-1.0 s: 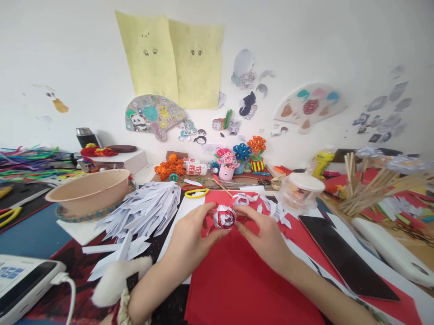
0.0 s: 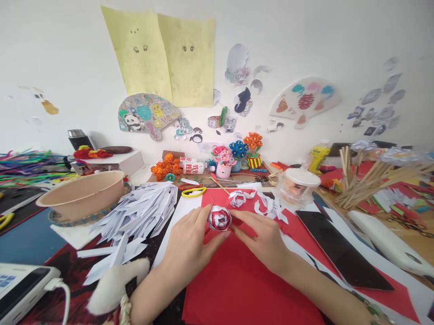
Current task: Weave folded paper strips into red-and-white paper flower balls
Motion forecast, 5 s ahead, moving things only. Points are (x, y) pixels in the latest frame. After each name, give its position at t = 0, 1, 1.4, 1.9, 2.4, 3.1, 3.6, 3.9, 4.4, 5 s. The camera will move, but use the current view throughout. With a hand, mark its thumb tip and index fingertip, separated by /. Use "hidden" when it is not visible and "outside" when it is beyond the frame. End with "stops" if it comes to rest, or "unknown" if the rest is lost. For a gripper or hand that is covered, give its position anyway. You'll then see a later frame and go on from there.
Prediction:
red-and-white woven paper flower ball: (219, 218) (218, 219) (220, 220) (216, 224) (221, 243) (227, 256) (226, 258) (226, 255) stops
left hand: (225, 231)/(217, 208) (230, 230)/(216, 214) (230, 234)/(219, 217) (228, 229)/(224, 227) (236, 251)/(229, 256) (238, 263)/(230, 269) (236, 262)/(229, 269) (238, 259)/(232, 269) (237, 257)/(226, 270) (244, 273)/(239, 259)
right hand: (235, 224)/(225, 213) (237, 225)/(225, 219) (234, 226)/(229, 221) (243, 220)/(237, 224) (233, 238)/(230, 238) (232, 256)/(247, 254) (239, 254)/(249, 256) (237, 255)/(249, 255) (238, 258)/(248, 255) (233, 238)/(233, 235)

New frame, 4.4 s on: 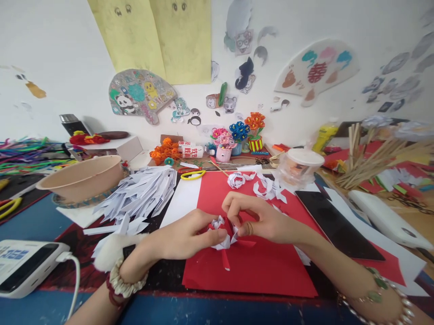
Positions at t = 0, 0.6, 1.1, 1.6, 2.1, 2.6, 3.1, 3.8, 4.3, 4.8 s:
red-and-white woven paper flower ball: (220, 231) (223, 231) (212, 206) (218, 201) (219, 199) (219, 198) (223, 201) (220, 205) (221, 205) (214, 200)
left hand: (232, 233)/(222, 245) (238, 247)/(234, 235) (226, 223)/(217, 195) (219, 215)/(217, 191) (216, 212)/(209, 189) (221, 213)/(216, 195) (213, 207)/(218, 204) (221, 215)/(224, 192) (224, 221)/(226, 195) (219, 207)/(218, 188)
right hand: (232, 234)/(242, 231) (228, 216)/(229, 213) (225, 214)/(231, 198) (232, 196)/(234, 195) (222, 213)/(222, 190) (226, 210)/(222, 188) (227, 211)/(220, 189) (224, 216)/(225, 180) (229, 198)/(219, 183) (232, 197)/(221, 190)

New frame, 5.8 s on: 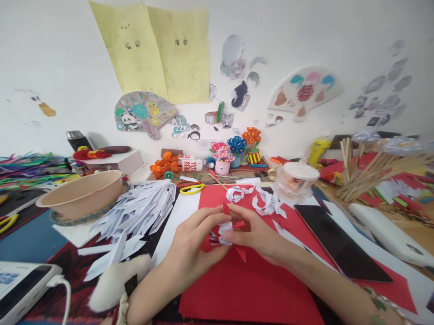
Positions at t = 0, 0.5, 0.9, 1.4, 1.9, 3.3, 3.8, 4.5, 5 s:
red-and-white woven paper flower ball: (222, 231) (220, 233) (221, 233) (228, 243) (228, 245) (220, 210) stops
left hand: (224, 240)/(232, 223) (222, 241)/(227, 223) (224, 241)/(229, 225) (230, 254)/(243, 231) (230, 255)/(241, 237) (212, 227)/(224, 220) (216, 226)/(222, 216) (210, 222)/(218, 215) (216, 229)/(214, 242)
right hand: (221, 237)/(213, 214) (230, 223)/(231, 228) (236, 220)/(233, 229) (229, 221)/(234, 225) (231, 224)/(235, 227) (231, 216)/(232, 212) (234, 216)/(235, 213) (230, 219)/(232, 216) (233, 209)/(231, 210)

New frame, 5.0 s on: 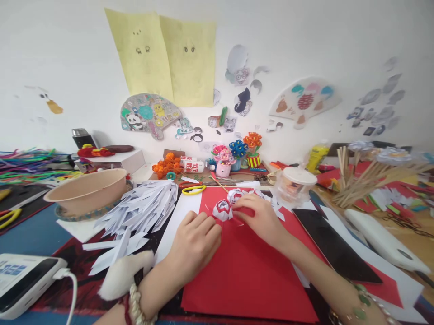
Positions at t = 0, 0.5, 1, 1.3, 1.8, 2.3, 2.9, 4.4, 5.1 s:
red-and-white woven paper flower ball: (222, 211) (219, 217) (221, 217) (220, 217) (221, 217) (222, 217) (221, 214) (224, 216) (223, 220)
left hand: (219, 228)/(217, 241) (216, 233)/(216, 243) (221, 233)/(220, 242) (222, 232)/(221, 240) (222, 235)/(221, 239) (225, 237)/(222, 240) (223, 229)/(226, 230) (223, 224)/(224, 224) (218, 221)/(221, 227)
right hand: (235, 210)/(232, 211) (226, 234)/(224, 233) (229, 228)/(230, 238) (229, 230)/(227, 237) (229, 232)/(231, 239) (235, 233)/(231, 241) (234, 225)/(228, 229) (236, 221)/(232, 226) (233, 221)/(230, 227)

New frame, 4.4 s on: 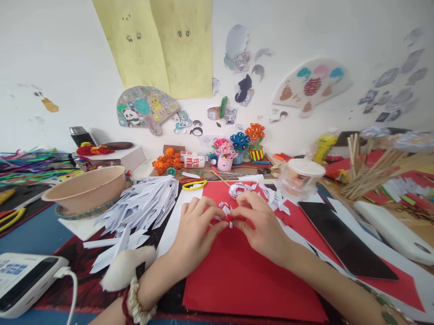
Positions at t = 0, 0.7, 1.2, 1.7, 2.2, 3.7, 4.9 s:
red-and-white woven paper flower ball: (224, 212) (224, 216) (223, 217) (225, 217) (218, 230) (219, 230) (230, 213)
left hand: (224, 220)/(225, 220) (218, 217)/(221, 223) (220, 212)/(220, 223) (226, 213)/(223, 225) (223, 214)/(222, 227) (217, 211)/(216, 222) (223, 230)/(231, 235)
right hand: (238, 217)/(233, 222) (234, 217)/(231, 223) (235, 215)/(232, 216) (235, 223)/(237, 232) (231, 220)/(233, 225) (232, 223)/(232, 225) (233, 214)/(226, 199)

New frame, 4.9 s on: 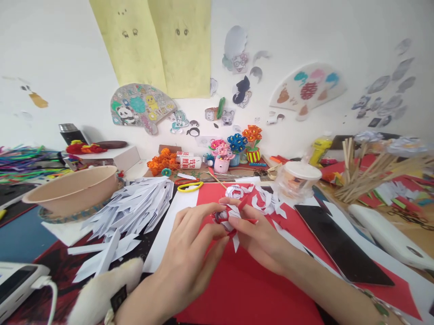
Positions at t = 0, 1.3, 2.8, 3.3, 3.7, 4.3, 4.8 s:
red-and-white woven paper flower ball: (227, 218) (226, 221) (220, 214) (218, 214) (216, 216) stops
left hand: (218, 236)/(227, 241) (214, 228)/(220, 232) (214, 221)/(216, 228) (214, 227)/(219, 232) (216, 234)/(221, 239) (214, 236)/(212, 245) (218, 235)/(220, 240)
right hand: (230, 218)/(222, 202) (231, 227)/(219, 209) (226, 224)/(224, 220) (227, 227)/(218, 225) (230, 228)/(223, 234) (227, 233)/(221, 241) (229, 227)/(224, 237)

